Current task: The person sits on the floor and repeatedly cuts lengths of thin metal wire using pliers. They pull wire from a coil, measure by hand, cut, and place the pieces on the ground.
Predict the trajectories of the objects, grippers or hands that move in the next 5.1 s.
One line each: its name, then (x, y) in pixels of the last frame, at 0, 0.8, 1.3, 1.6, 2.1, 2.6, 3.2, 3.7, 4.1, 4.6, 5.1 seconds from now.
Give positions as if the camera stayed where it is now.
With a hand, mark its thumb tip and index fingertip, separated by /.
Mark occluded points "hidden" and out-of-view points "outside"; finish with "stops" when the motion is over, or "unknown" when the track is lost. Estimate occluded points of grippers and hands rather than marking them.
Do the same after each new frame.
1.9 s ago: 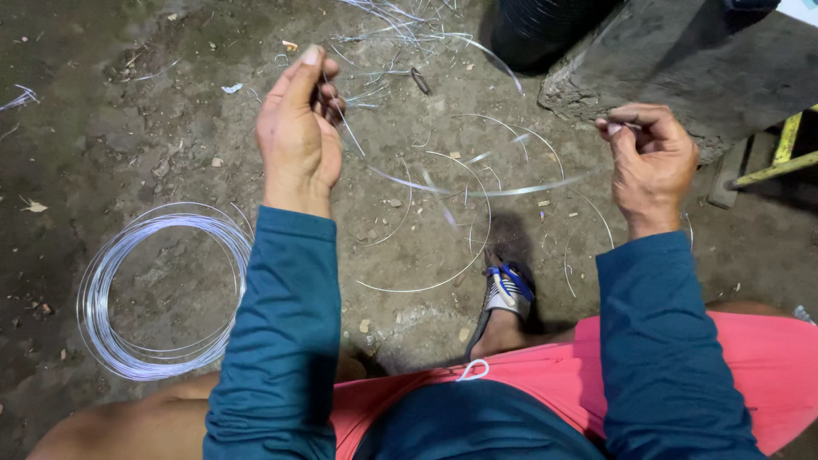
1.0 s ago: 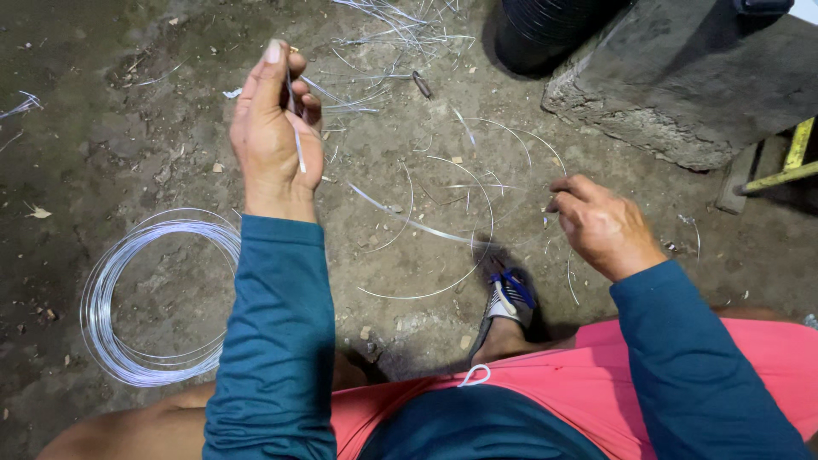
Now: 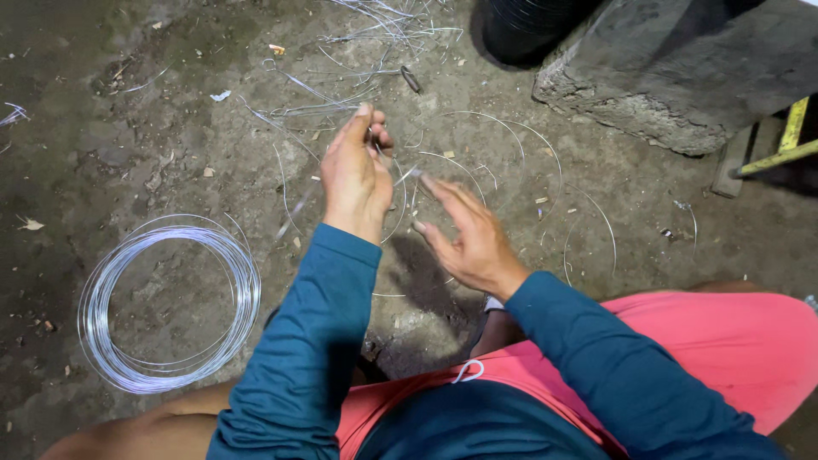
long thin silver wire: (406, 175) (423, 166) (478, 134) (472, 124) (470, 140) (453, 162) (490, 155) (493, 151) (485, 150) (390, 188) (331, 199)
left hand: (362, 108)/(369, 110) (360, 116)/(360, 95) (372, 120)/(358, 120) (454, 150)/(456, 152) (465, 167)/(474, 161) (448, 148)/(458, 136) (485, 165)/(495, 166) (485, 161)/(495, 166) (474, 159)/(486, 163) (353, 115)/(360, 118) (180, 86)/(194, 83)
right hand: (420, 224)/(424, 178) (463, 199)/(464, 201) (500, 168)/(494, 171) (493, 164)/(485, 164) (480, 179)/(476, 177) (462, 204)/(459, 199) (504, 155)/(497, 148) (502, 149)/(507, 124) (493, 152)/(495, 122) (416, 233)/(410, 240) (424, 257)/(419, 267)

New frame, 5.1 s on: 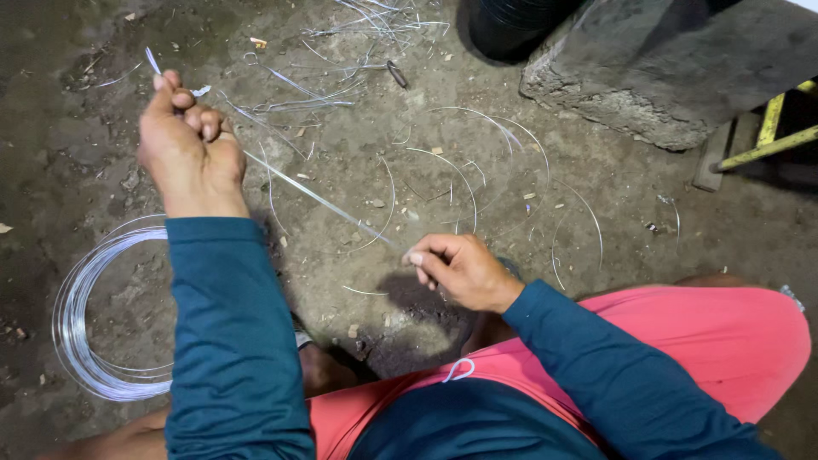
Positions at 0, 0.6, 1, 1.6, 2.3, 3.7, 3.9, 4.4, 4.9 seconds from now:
long thin silver wire: (320, 199) (508, 180) (515, 179) (448, 181) (488, 187) (498, 167) (493, 165) stops
left hand: (155, 81)/(171, 77) (492, 203)/(504, 204) (498, 214)/(506, 219) (449, 162)/(462, 162) (460, 179)/(492, 199) (458, 185)/(461, 195) (454, 186)/(454, 190) (453, 186)/(450, 179) (452, 188)/(447, 185)
right hand: (416, 257)/(411, 267) (525, 133)/(512, 130) (534, 127)/(519, 122) (454, 202)/(443, 204) (527, 140)/(519, 140) (543, 135)/(540, 141) (559, 129)/(556, 139) (562, 130)/(558, 141) (555, 129)/(551, 140)

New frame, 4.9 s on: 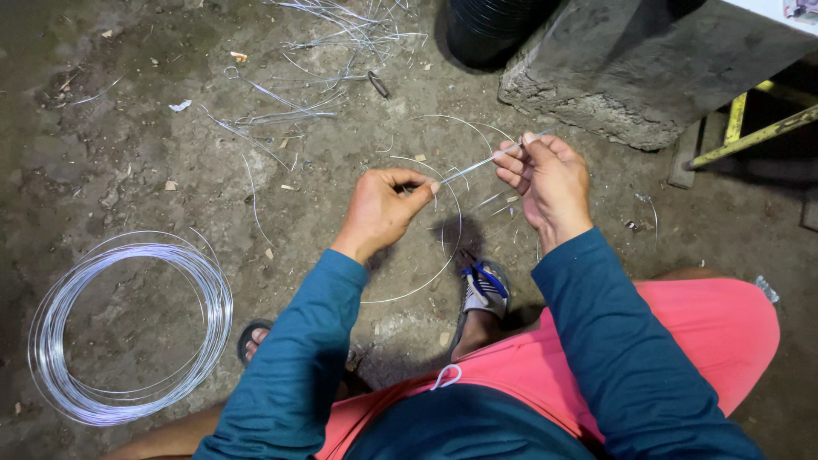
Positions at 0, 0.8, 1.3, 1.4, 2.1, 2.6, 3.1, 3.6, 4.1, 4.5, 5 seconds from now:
blue and white handled pliers: (482, 275) (482, 275) (469, 266) (468, 269) (446, 210) (438, 197) (439, 203) (447, 199) (468, 274) (494, 264) (494, 264)
long thin silver wire: (469, 169) (462, 152) (430, 164) (429, 162) (420, 166) (427, 178) (429, 182) (448, 164) (477, 198) (477, 198) (453, 217)
left hand: (434, 191)/(430, 188) (425, 181)/(428, 182) (413, 180)/(416, 180) (412, 179)/(414, 179) (407, 176)/(409, 181) (416, 183)/(418, 188) (416, 187)/(418, 190) (406, 192)/(404, 194) (301, 184)/(303, 179) (345, 198)/(347, 190) (410, 232)/(409, 239)
right hand: (531, 133)/(528, 143) (502, 135)/(512, 113) (476, 276)/(487, 263) (474, 286)/(486, 270) (447, 231)/(461, 248) (436, 217)/(456, 231) (436, 216)/(452, 228) (453, 215)/(466, 218) (478, 286)/(490, 281) (444, 237)/(454, 225) (428, 255)/(424, 241)

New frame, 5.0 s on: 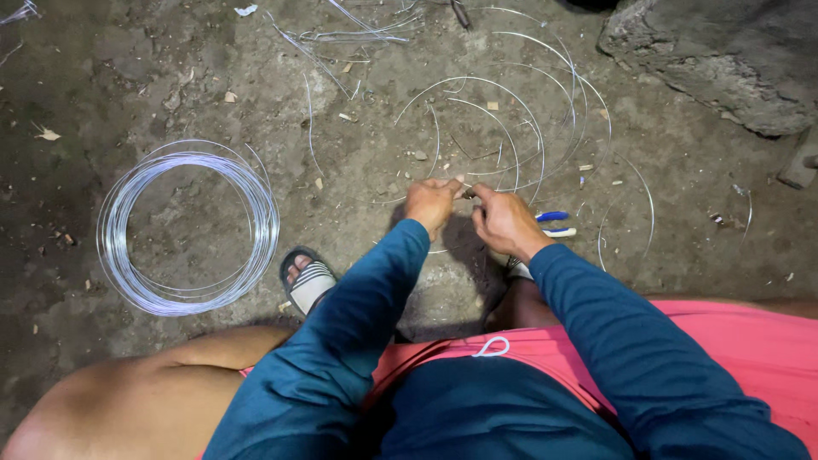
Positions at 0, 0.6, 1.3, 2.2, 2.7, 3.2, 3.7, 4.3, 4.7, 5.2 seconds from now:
long thin silver wire: (511, 172) (511, 189) (512, 184) (511, 185) (501, 164) (548, 161) (551, 94) (504, 122) (533, 98) (508, 148)
short curved wire piece: (437, 151) (437, 151) (437, 151) (386, 85) (382, 98) (354, 16) (412, 18) (450, 71) (354, 54) (496, 83)
left hand: (459, 181)/(457, 189) (330, 198)/(313, 187) (390, 199)/(390, 195) (388, 142)/(385, 137) (403, 117)/(405, 107) (359, 94)/(363, 80) (384, 74)/(383, 46) (443, 80)/(458, 64) (383, 61)/(403, 49) (488, 108)/(487, 84)
right hand: (477, 210)/(475, 194) (486, 215)/(495, 188) (480, 235)/(485, 217) (467, 221)/(472, 223) (500, 148)/(485, 154) (632, 105)/(629, 84) (592, 138)/(589, 100) (532, 161)/(523, 135) (559, 151)/(560, 117) (516, 154)/(523, 129)

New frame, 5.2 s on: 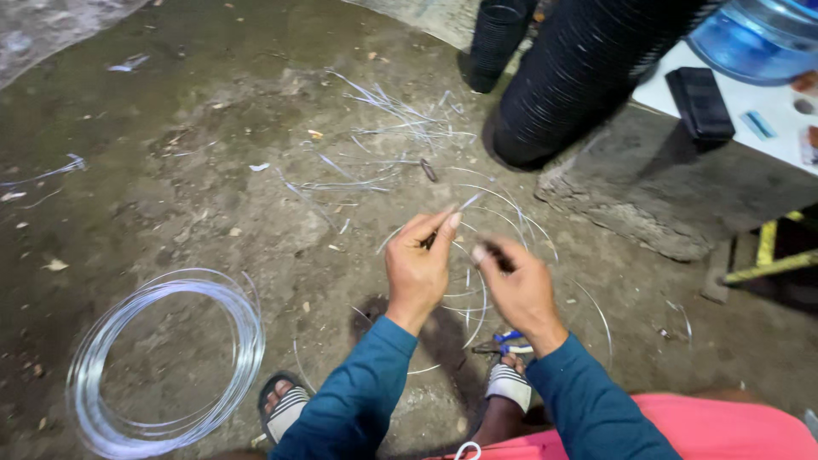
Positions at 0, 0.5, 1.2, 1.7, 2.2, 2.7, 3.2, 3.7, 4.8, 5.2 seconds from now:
long thin silver wire: (476, 256) (504, 250) (503, 248) (459, 256) (435, 264) (406, 252) (410, 253) (474, 251) (487, 267) (487, 267)
short curved wire piece: (460, 208) (496, 248) (496, 247) hidden hidden hidden hidden hidden hidden hidden
left hand: (455, 221)/(453, 208) (500, 252)/(504, 255) (495, 252)/(501, 250) (457, 220)/(467, 219) (423, 209)/(436, 208) (317, 173)/(330, 169) (255, 169)/(275, 166) (363, 186)/(338, 166) (484, 264)/(483, 261) (484, 262)/(483, 261)
right hand: (479, 256)/(483, 239) (514, 242)/(507, 243) (507, 240)/(507, 223) (468, 282)/(459, 264) (442, 289)/(441, 291) (477, 292)/(482, 286) (494, 288)/(501, 281) (504, 257)/(500, 261) (498, 271)/(491, 274) (500, 269)/(495, 274)

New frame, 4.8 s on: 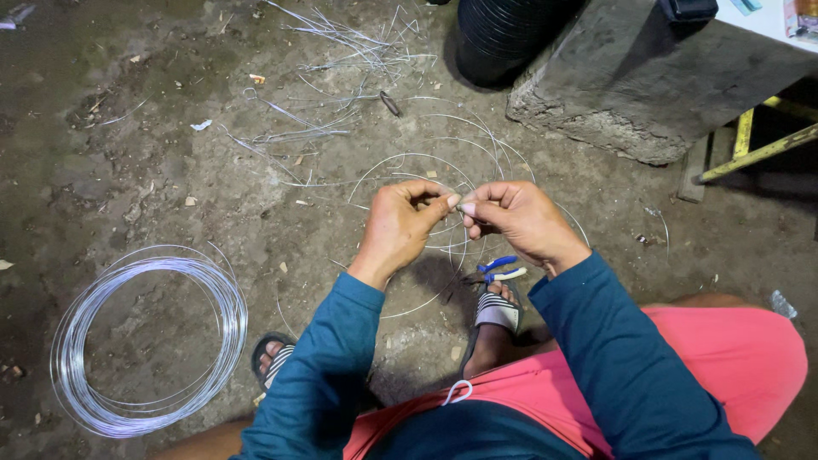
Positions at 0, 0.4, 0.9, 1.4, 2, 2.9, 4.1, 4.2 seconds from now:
long thin silver wire: (458, 204) (458, 204) (462, 202) (471, 190) (466, 147) (463, 209) (489, 230) (492, 230)
left hand: (453, 201)/(452, 198) (453, 199)/(452, 198) (456, 196)/(455, 198) (352, 166)/(341, 148) (376, 156)/(347, 114) (459, 209)/(458, 214) (480, 235)/(476, 235) (482, 236)/(480, 233)
right hand: (469, 207)/(463, 211) (472, 204)/(467, 211) (471, 201)/(472, 208) (512, 181)/(508, 186) (503, 175)/(500, 180) (471, 207)/(469, 212) (507, 224)/(499, 234) (511, 226)/(506, 237)

